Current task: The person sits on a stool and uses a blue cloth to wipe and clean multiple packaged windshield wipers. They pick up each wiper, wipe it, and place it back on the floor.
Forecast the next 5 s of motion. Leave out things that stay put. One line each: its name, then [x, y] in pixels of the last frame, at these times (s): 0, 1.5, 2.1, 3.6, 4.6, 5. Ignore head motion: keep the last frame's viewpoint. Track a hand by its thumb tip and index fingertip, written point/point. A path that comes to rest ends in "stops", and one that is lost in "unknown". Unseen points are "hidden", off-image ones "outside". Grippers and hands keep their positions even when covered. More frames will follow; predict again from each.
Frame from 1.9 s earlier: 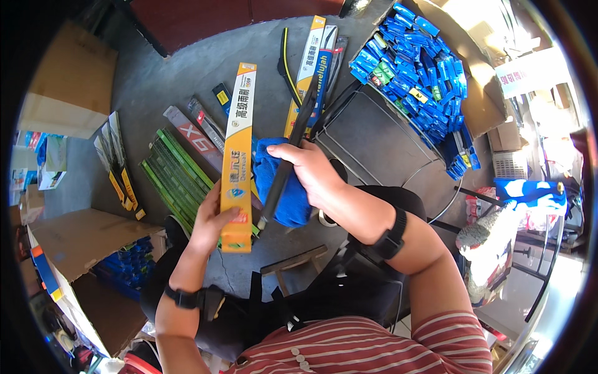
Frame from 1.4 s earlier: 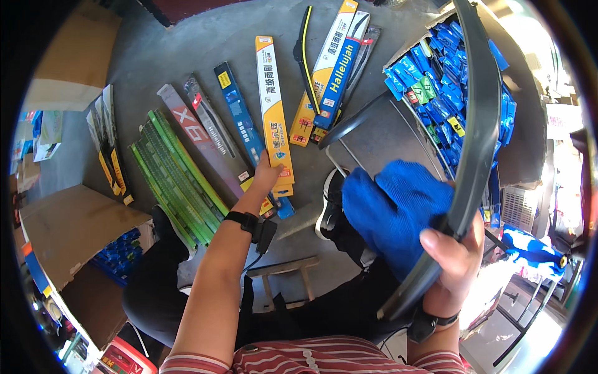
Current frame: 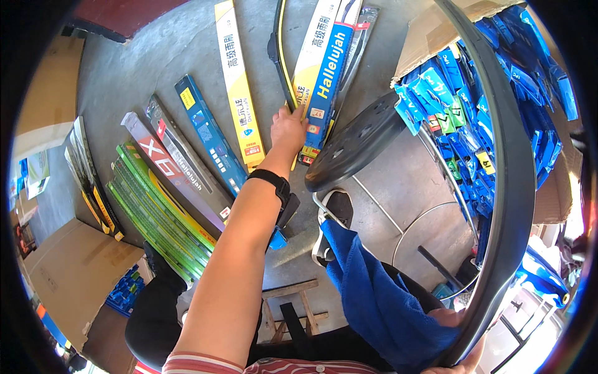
blue cloth: [383, 304] [175, 366] [207, 372] outside [180, 368] outside
black wiper blade: [512, 178] [133, 337] [102, 278] [307, 316] [141, 276] [103, 339]
left hand: [304, 125]/[297, 105] outside/[227, 359] [210, 363]/[191, 346] [230, 350]/[222, 345] [201, 345]/[186, 333] [194, 373]/[179, 360]
right hand: [431, 352]/[443, 306] outside/[169, 347] outside/[178, 346] unknown

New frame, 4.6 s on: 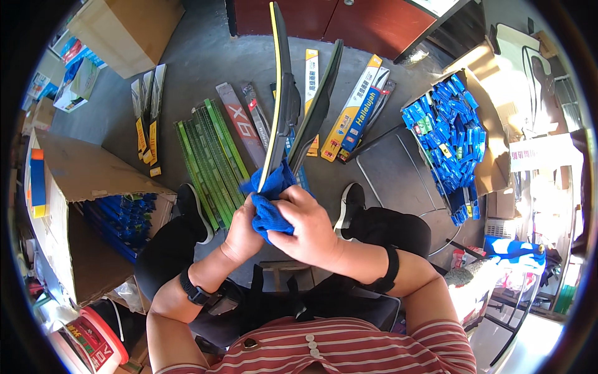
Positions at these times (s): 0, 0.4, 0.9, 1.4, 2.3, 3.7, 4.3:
blue cloth: [271, 204] [408, 153] [354, 136] [341, 159] [315, 186] [266, 211] [306, 233]
black wiper blade: [316, 112] [330, 92] [340, 144] [328, 93] [358, 98] [229, 180] [210, 205]
black wiper blade with yellow edge: [284, 101] [288, 91] [328, 119] [300, 90] [324, 131] [224, 188] [200, 211]
left hand: [274, 216]/[272, 196] [278, 218]/[274, 197] [292, 244]/[296, 214] [285, 231]/[286, 199] [307, 258]/[303, 235] [199, 136]/[209, 142] [154, 128]/[160, 141]
right hand: [273, 230]/[271, 205] [474, 144]/[447, 115] [356, 116]/[349, 107] [367, 134]/[352, 119] [310, 208]/[306, 160] [262, 244]/[255, 205] [285, 272]/[307, 231]

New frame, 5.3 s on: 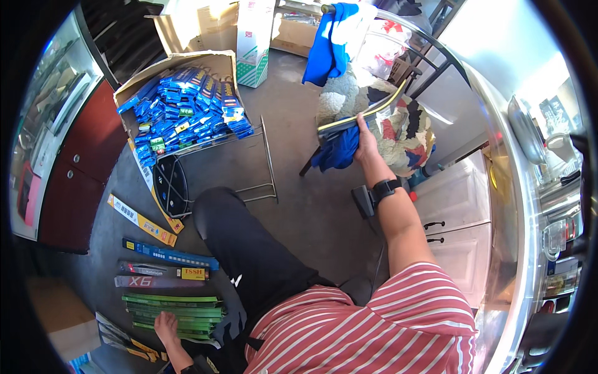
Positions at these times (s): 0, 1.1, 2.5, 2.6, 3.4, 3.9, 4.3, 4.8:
yellow and white wiper box: [142, 221] [142, 221] [122, 227] [123, 234] [110, 243] [114, 265] [131, 236] [358, 123]
blue cloth: [338, 150] [147, 205] [111, 265] [122, 264] [135, 255] [137, 261] [156, 252] [369, 144]
black wiper blade with yellow edge: [363, 115] hidden hidden hidden hidden hidden [255, 144] hidden
left hand: [161, 312]/[164, 311] [173, 264]/[173, 268] [150, 310]/[131, 295] [154, 311]/[136, 303] [148, 318]/[129, 313] [155, 328]/[136, 320] [151, 324]/[143, 317] [168, 304]/[164, 301]
right hand: [357, 117]/[348, 122] [140, 188]/[147, 187] [103, 273]/[105, 268] [111, 274]/[113, 269] [123, 271]/[122, 262] [131, 280]/[127, 269] [141, 264]/[131, 243] [363, 119]/[362, 116]

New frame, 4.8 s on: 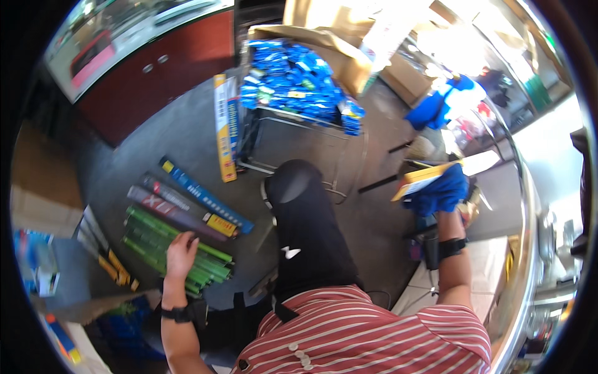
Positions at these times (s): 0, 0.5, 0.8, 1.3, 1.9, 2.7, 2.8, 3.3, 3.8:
yellow and white wiper box: [444, 172] [460, 184] hidden hidden hidden hidden hidden hidden hidden
blue cloth: [439, 192] [382, 169] [172, 230] [172, 267] [168, 259] [187, 244] [187, 242] [195, 246] [203, 255]
yellow and white wiper box: [223, 128] [223, 128] [223, 128] [221, 131] [200, 144] [187, 85] [185, 71] [180, 77] [181, 87]
left hand: [195, 241]/[192, 236] [214, 244]/[208, 236] [163, 248]/[165, 230] [156, 277]/[166, 275] [161, 262]/[166, 262] [175, 236]/[186, 230] [171, 235]/[184, 228] [185, 245]/[179, 231] [183, 238]/[180, 232]
right hand: [444, 171]/[444, 168] [382, 134]/[380, 125] [164, 234]/[154, 225] [226, 182]/[239, 174] [200, 172]/[195, 180] [186, 214]/[174, 176] [172, 197]/[161, 158] [161, 205]/[150, 160] [158, 209]/[150, 176]

